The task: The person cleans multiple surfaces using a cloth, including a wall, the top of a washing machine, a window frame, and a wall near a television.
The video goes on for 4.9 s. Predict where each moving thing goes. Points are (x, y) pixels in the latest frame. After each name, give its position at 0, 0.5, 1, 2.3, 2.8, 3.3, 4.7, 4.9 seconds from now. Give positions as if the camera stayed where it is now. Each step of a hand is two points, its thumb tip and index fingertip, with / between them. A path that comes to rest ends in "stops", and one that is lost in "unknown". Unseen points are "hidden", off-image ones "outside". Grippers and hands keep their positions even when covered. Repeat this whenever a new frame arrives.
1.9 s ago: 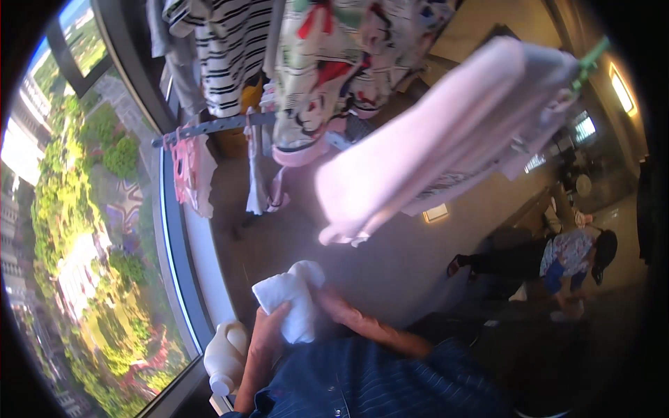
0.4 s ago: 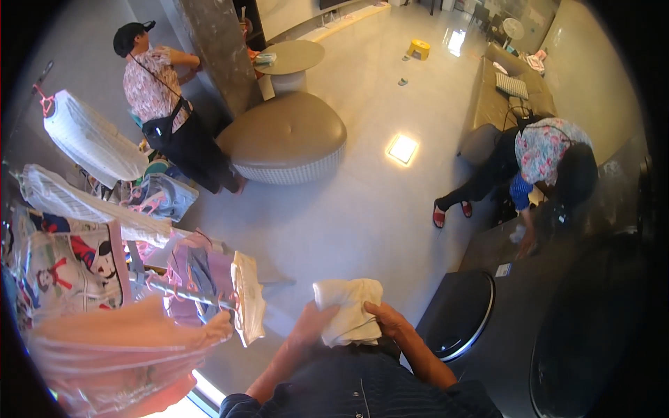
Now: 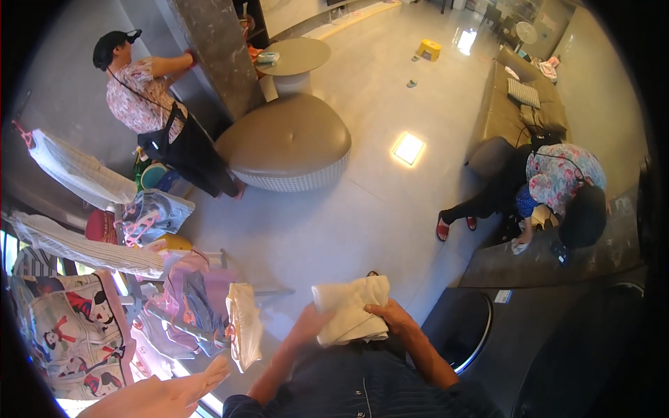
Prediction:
white cloth: (351, 309) (373, 264) (392, 242) (392, 236) (380, 190) (375, 181) (381, 173) (381, 172)
left hand: (335, 312)/(335, 300) (358, 271)/(354, 263) (380, 255)/(379, 252) (380, 236)/(380, 235) (372, 187)/(372, 186) (364, 183)/(362, 183) (371, 181)/(369, 181) unknown
right hand: (366, 308)/(361, 298) (390, 254)/(383, 250) (413, 235)/(395, 230) (405, 233)/(399, 228) (395, 187)/(389, 189) (387, 175)/(381, 179) (392, 162)/(386, 164) (392, 165)/(386, 168)

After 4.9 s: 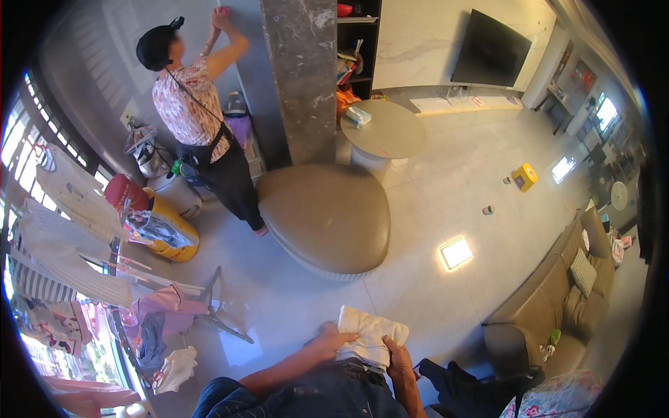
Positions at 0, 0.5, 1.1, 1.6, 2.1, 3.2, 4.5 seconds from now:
white cloth: (371, 335) (371, 337) (369, 336) (368, 337) (367, 335) (366, 333) (397, 292)
right hand: (385, 338)/(381, 332) (384, 342)/(380, 335) (383, 340)/(379, 335) (383, 337)/(377, 335) (382, 335)/(376, 333) (381, 336)/(379, 332) (411, 300)/(413, 291)

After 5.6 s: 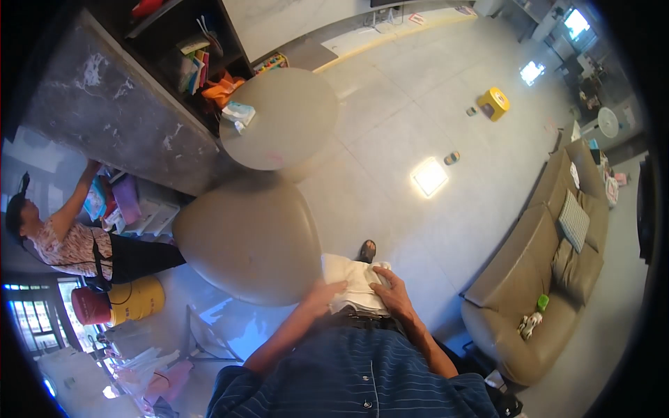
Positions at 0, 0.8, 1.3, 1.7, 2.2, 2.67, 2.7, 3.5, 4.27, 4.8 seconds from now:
white cloth: (353, 283) (372, 219) (348, 166) (346, 146) (376, 103) (377, 72) (376, 68) outside outside outside
left hand: (345, 286)/(347, 276) (365, 222)/(363, 216) (338, 165)/(342, 170) (334, 148)/(335, 149) (369, 98)/(365, 99) (372, 60)/(365, 63) (373, 55)/(366, 59) outside outside outside
right hand: (371, 285)/(374, 269) (388, 217)/(386, 207) (365, 161)/(363, 153) (359, 140)/(356, 133) (389, 105)/(385, 98) (383, 83)/(383, 78) (383, 80)/(383, 76) outside outside outside

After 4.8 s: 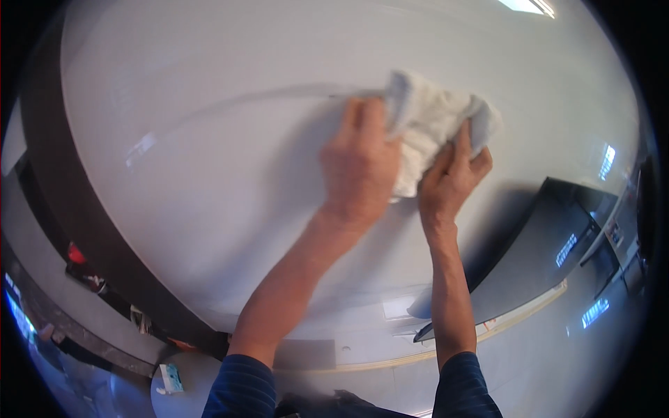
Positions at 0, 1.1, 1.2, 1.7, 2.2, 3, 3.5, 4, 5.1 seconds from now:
white cloth: (431, 125) (131, 156) (130, 179) (181, 275) (201, 283) (328, 276) (246, 300) (201, 284) (435, 285)
left hand: (388, 130)/(383, 115) (131, 190)/(117, 176) (140, 208)/(122, 197) (189, 286)/(182, 286) (206, 294)/(199, 293) (306, 295)/(298, 281) (242, 306)/(237, 302) (206, 299)/(199, 290) (416, 294)/(416, 281)
right hand: (451, 149)/(463, 122) (144, 156)/(136, 147) (136, 176)/(132, 168) (186, 279)/(178, 271) (209, 292)/(203, 283) (345, 282)/(340, 269) (261, 302)/(252, 294) (208, 300)/(203, 292) (425, 295)/(442, 287)

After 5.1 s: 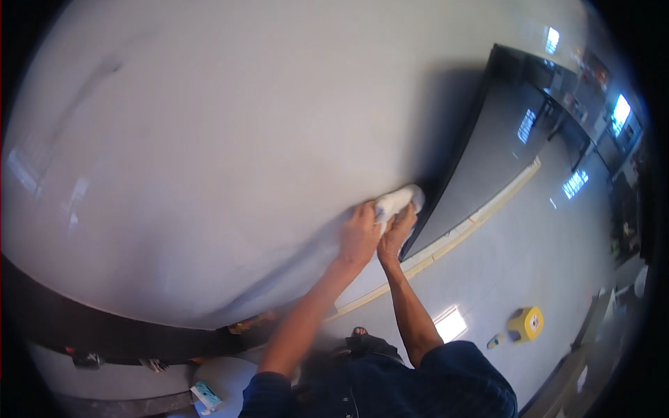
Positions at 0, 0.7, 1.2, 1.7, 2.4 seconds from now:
white cloth: (397, 204) (396, 110) (233, 258) (115, 239) (168, 299)
left hand: (378, 222)/(373, 207) (369, 138)/(356, 122) (227, 271)/(218, 265) (116, 263)/(111, 258) (173, 310)/(178, 308)
right hand: (391, 216)/(407, 202) (400, 123)/(427, 100) (238, 254)/(226, 240) (116, 225)/(107, 222) (163, 300)/(152, 297)

